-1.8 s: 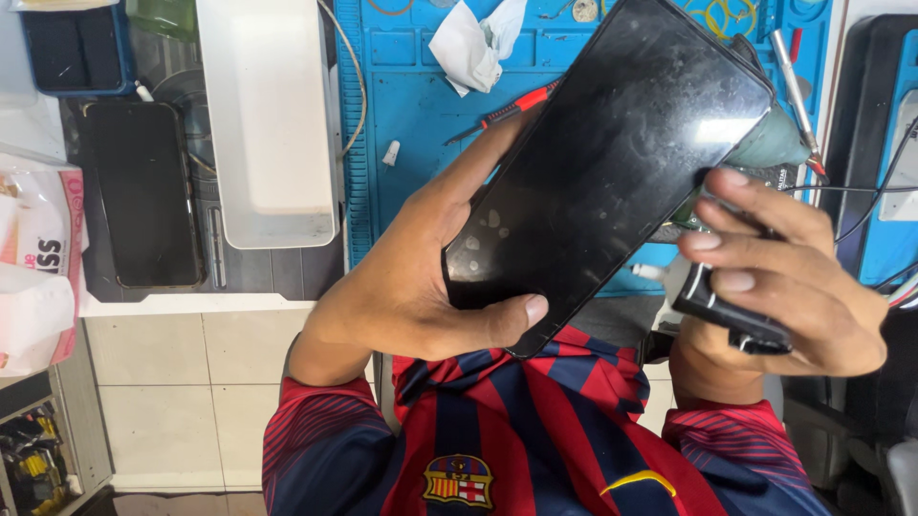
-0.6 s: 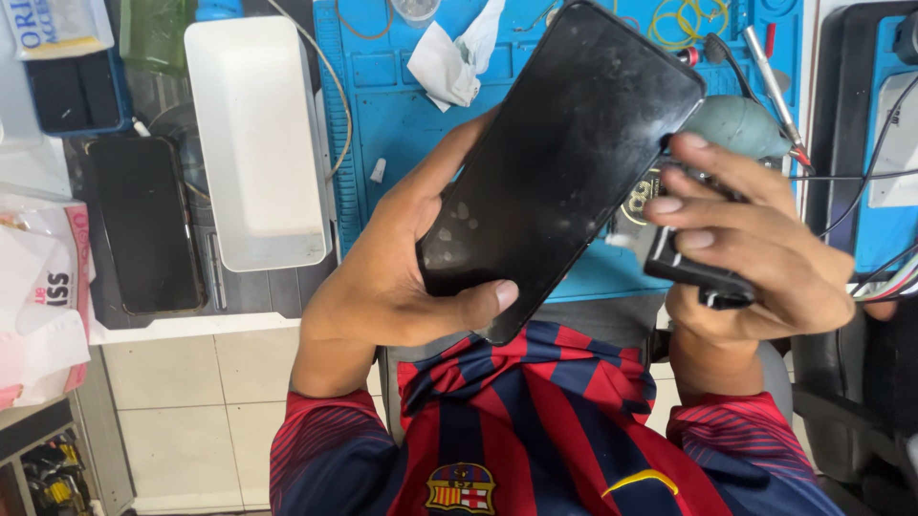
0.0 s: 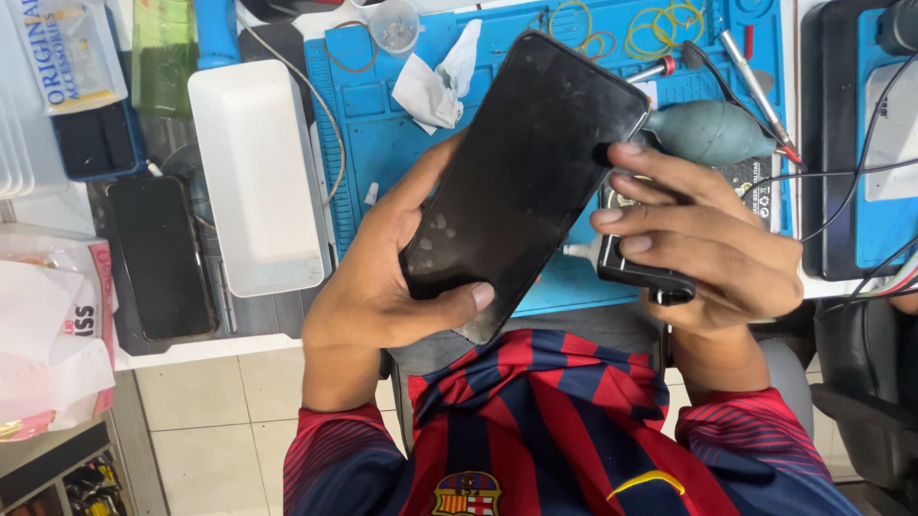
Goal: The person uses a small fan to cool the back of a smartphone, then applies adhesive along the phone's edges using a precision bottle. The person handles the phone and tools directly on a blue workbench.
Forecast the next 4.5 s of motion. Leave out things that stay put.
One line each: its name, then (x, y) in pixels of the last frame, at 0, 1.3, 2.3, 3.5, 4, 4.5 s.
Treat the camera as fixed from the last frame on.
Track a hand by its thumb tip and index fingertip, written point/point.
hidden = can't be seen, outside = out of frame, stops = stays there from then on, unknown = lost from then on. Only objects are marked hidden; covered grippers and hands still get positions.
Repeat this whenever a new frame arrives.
black smartphone: (524, 183) (505, 192) (505, 195) (512, 202) stops
black glue tube with white nozzle: (637, 264) (620, 223) (615, 225) (640, 212) (645, 209) (653, 206)
left hand: (479, 296)/(483, 146) (508, 241)/(477, 137) (506, 245)/(480, 139) (511, 250)/(489, 145) stops
right hand: (640, 282)/(639, 216) (612, 220)/(610, 186) (610, 226)/(609, 188) (620, 206)/(631, 181) (632, 209)/(636, 182) (639, 194)/(651, 178)

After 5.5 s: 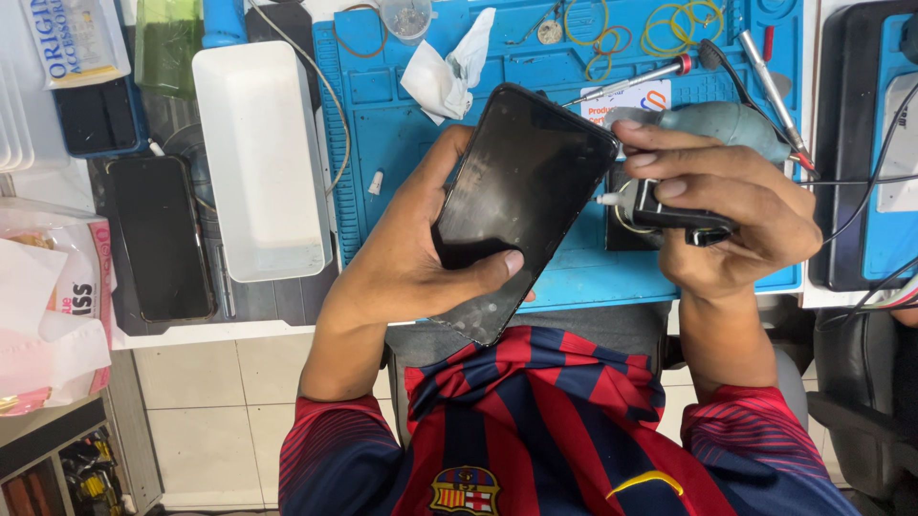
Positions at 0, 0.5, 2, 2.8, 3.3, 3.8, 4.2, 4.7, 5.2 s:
black smartphone: (524, 211) (526, 212) (525, 237) (524, 235) (523, 235) (525, 235) (528, 237) (528, 236) (552, 214)
black glue tube with white nozzle: (671, 209) (683, 199) (696, 242) (674, 257) (684, 249) (691, 244) (702, 238) (704, 238) (807, 189)
left hand: (513, 261)/(501, 152) (513, 263)/(502, 150) (536, 250)/(537, 178) (533, 247)/(536, 174) (535, 247)/(534, 175) (537, 248)/(534, 178) (539, 251)/(536, 173) (540, 251)/(538, 179) (563, 232)/(524, 192)
right hand: (653, 201)/(671, 178) (673, 184)/(683, 165) (686, 251)/(690, 205) (669, 271)/(675, 228) (671, 274)/(678, 224) (670, 240)/(689, 214) (680, 225)/(707, 198) (680, 225)/(710, 201) (799, 198)/(811, 153)

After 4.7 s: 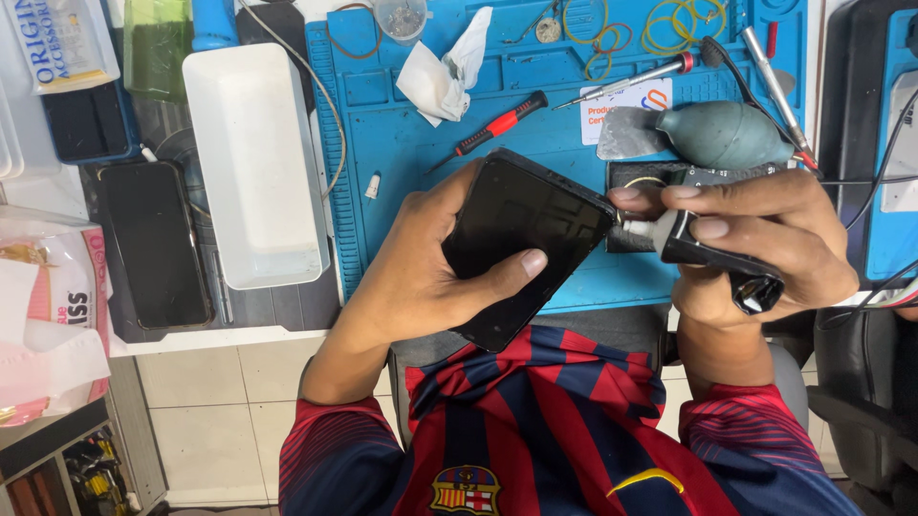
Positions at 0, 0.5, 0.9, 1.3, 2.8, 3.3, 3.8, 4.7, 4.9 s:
black smartphone: (526, 245) (552, 221) (553, 197) (561, 184) (555, 179) stops
black glue tube with white nozzle: (709, 249) (816, 197) (723, 278) (615, 264) (586, 250) (580, 257) (586, 253) (589, 249) (596, 244)
left hand: (539, 261)/(536, 185) (563, 240)/(523, 199) (561, 221)/(524, 179) (564, 214)/(527, 176) (555, 216)/(517, 177) (557, 214)/(516, 178) (553, 212)/(517, 178) stops
right hand: (684, 237)/(715, 211) (808, 206)/(820, 158) (740, 327)/(756, 233) (589, 273)/(652, 249) (556, 267)/(609, 239) (554, 270)/(607, 237) (560, 266)/(613, 234) (564, 253)/(616, 226) (571, 250)/(618, 224)

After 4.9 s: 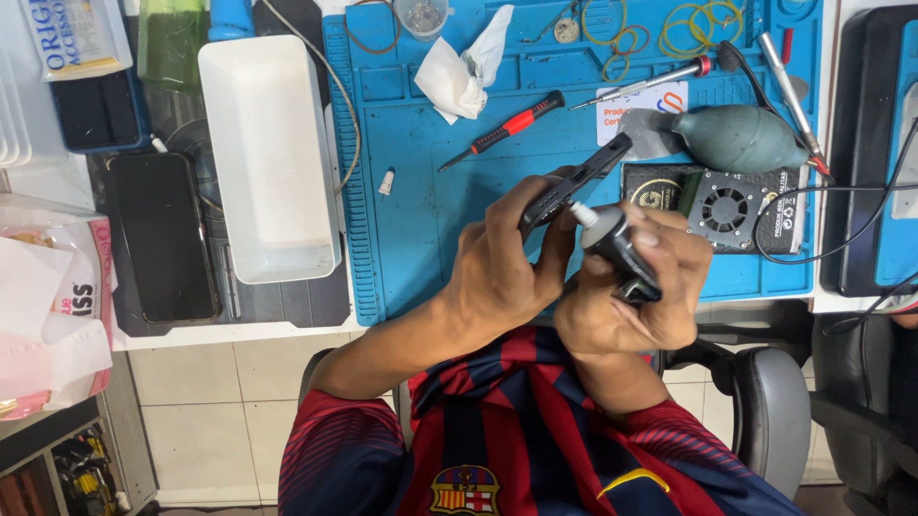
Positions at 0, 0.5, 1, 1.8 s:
black glue tube with white nozzle: (618, 248) (629, 243) (623, 247) (639, 241)
right hand: (592, 253)/(642, 228) (596, 246)/(649, 223) (599, 248)/(651, 225) (612, 239)/(664, 220)

